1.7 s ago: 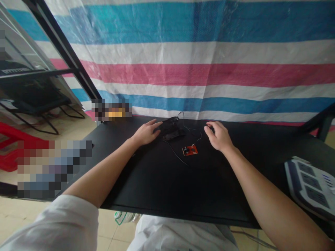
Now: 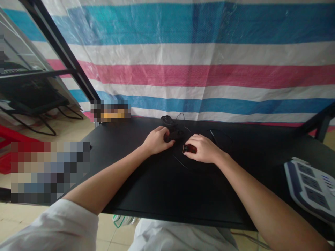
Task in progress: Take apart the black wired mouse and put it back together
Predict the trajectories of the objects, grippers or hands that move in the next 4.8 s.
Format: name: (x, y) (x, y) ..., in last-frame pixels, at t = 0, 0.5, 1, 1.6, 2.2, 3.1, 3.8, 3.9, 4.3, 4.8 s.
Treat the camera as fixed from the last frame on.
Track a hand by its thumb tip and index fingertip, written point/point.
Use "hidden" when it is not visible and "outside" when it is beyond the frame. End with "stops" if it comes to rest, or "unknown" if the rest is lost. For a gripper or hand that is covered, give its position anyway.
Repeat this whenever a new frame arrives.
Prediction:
black mouse bottom shell: (173, 135) (172, 134) (172, 129) (170, 130) (170, 134) (171, 136) (176, 136) (176, 137) (179, 140) (179, 140)
orange and green mouse circuit board with cable: (190, 149) (200, 132) (197, 135) (195, 138) (194, 139) (192, 138) (199, 134) (196, 133) (186, 139) (185, 139)
left hand: (173, 141)/(168, 137) (172, 143)/(172, 127) (177, 142)/(173, 129) (176, 128)/(171, 134) (174, 141)/(172, 127) (166, 123)/(180, 130) (173, 134)/(179, 132) (173, 136)/(179, 132) (179, 146)/(184, 134) (182, 151)/(184, 133)
right hand: (184, 152)/(185, 148) (194, 133)/(198, 127) (192, 136)/(191, 130) (189, 139)/(188, 134) (187, 141)/(188, 136) (188, 139)/(189, 136) (201, 127)/(197, 129) (198, 128)/(196, 128) (183, 138)/(185, 134) (182, 142)/(181, 136)

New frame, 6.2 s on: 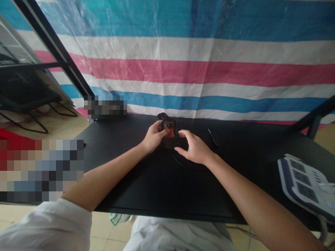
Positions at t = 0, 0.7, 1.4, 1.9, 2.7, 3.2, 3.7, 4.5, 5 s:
black mouse bottom shell: (169, 135) (169, 135) (179, 141) (181, 140) (179, 141) (175, 136) (171, 132) (172, 136) (170, 138)
orange and green mouse circuit board with cable: (169, 130) (169, 131) (178, 140) (179, 140) (179, 139) (176, 131) (171, 127) (172, 133) (172, 134)
left hand: (172, 130)/(168, 124) (171, 129)/(168, 125) (180, 143)/(184, 134) (180, 142)/(179, 137) (179, 140)/(178, 136) (175, 132)/(173, 128) (169, 127)/(169, 126) (170, 133)/(170, 132) (169, 134)/(170, 129)
right hand: (176, 147)/(176, 133) (177, 149)/(177, 147) (176, 140)/(177, 130) (176, 141)/(178, 128) (183, 138)/(180, 129) (179, 141)/(184, 124) (183, 138)/(183, 137) (179, 149)/(184, 150) (183, 138)/(184, 141)

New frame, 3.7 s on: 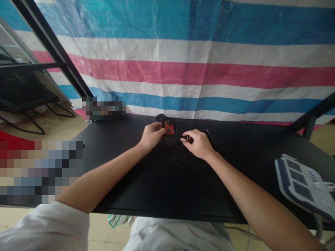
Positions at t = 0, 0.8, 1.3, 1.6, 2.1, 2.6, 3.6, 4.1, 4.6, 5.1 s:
black mouse bottom shell: (170, 133) (171, 137) (169, 139) (170, 140) (171, 143) (170, 143) (170, 144) (170, 144) stops
orange and green mouse circuit board with cable: (170, 128) (171, 134) (171, 135) (173, 137) (174, 141) (173, 140) (173, 142) (173, 142) (174, 144) (174, 145)
left hand: (168, 128)/(168, 127) (169, 134)/(169, 133) (168, 135)/(169, 130) (170, 137)/(172, 132) (174, 143)/(175, 134) (175, 142)/(175, 136) (173, 146)/(177, 142) (174, 146)/(175, 146) (176, 148)/(175, 146) (176, 149)/(178, 146)
right hand: (182, 139)/(182, 138) (178, 149)/(183, 151) (182, 139)/(183, 141) (183, 138)/(181, 142) (181, 140)/(179, 142) (181, 141)/(181, 141) (182, 140)/(186, 142) (182, 141)/(185, 143) (181, 142)/(182, 145) (181, 143)/(185, 146)

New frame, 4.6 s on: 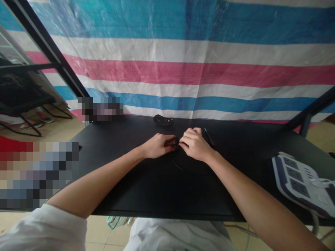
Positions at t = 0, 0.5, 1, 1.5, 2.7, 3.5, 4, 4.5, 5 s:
left hand: (175, 148)/(174, 146) (174, 149)/(177, 146) (176, 147)/(179, 142) (177, 147)/(181, 140) (178, 146)/(180, 137) (178, 147)/(180, 138) (179, 146)/(180, 139) (178, 146)/(180, 140) (178, 146)/(179, 141)
right hand: (179, 142)/(181, 145) (180, 143)/(183, 145) (182, 141)/(187, 145) (182, 137)/(183, 142) (185, 134)/(189, 145) (182, 138)/(182, 143) (184, 140)/(179, 143) stops

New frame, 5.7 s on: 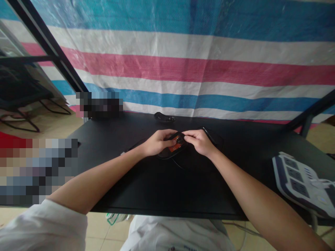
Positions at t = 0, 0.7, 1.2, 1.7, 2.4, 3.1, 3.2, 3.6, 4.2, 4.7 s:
black mouse bottom shell: (172, 146) (172, 140) (179, 139) (181, 142) (176, 143) stops
black mouse top cover: (164, 117) (164, 117) (164, 117) (164, 118) (161, 119) (165, 115) (169, 118) (178, 125) (187, 122) (189, 126)
orange and green mouse circuit board with cable: (175, 144) (174, 136) (180, 135) (182, 138) (177, 139) stops
left hand: (179, 143)/(182, 136) (175, 136)/(175, 126) (177, 140)/(180, 125) (165, 129)/(166, 124) (167, 133)/(165, 127) (160, 125)/(169, 122) (162, 128)/(173, 125) (172, 138)/(180, 135) (167, 129)/(166, 124) (166, 134)/(164, 137)
right hand: (184, 137)/(176, 139) (185, 131)/(184, 125) (186, 130)/(183, 125) (187, 131)/(184, 129) (182, 136)/(179, 133) (183, 136)/(180, 124) (184, 135)/(181, 120) (180, 136)/(175, 128) (183, 132)/(189, 126) (184, 136)/(188, 134)

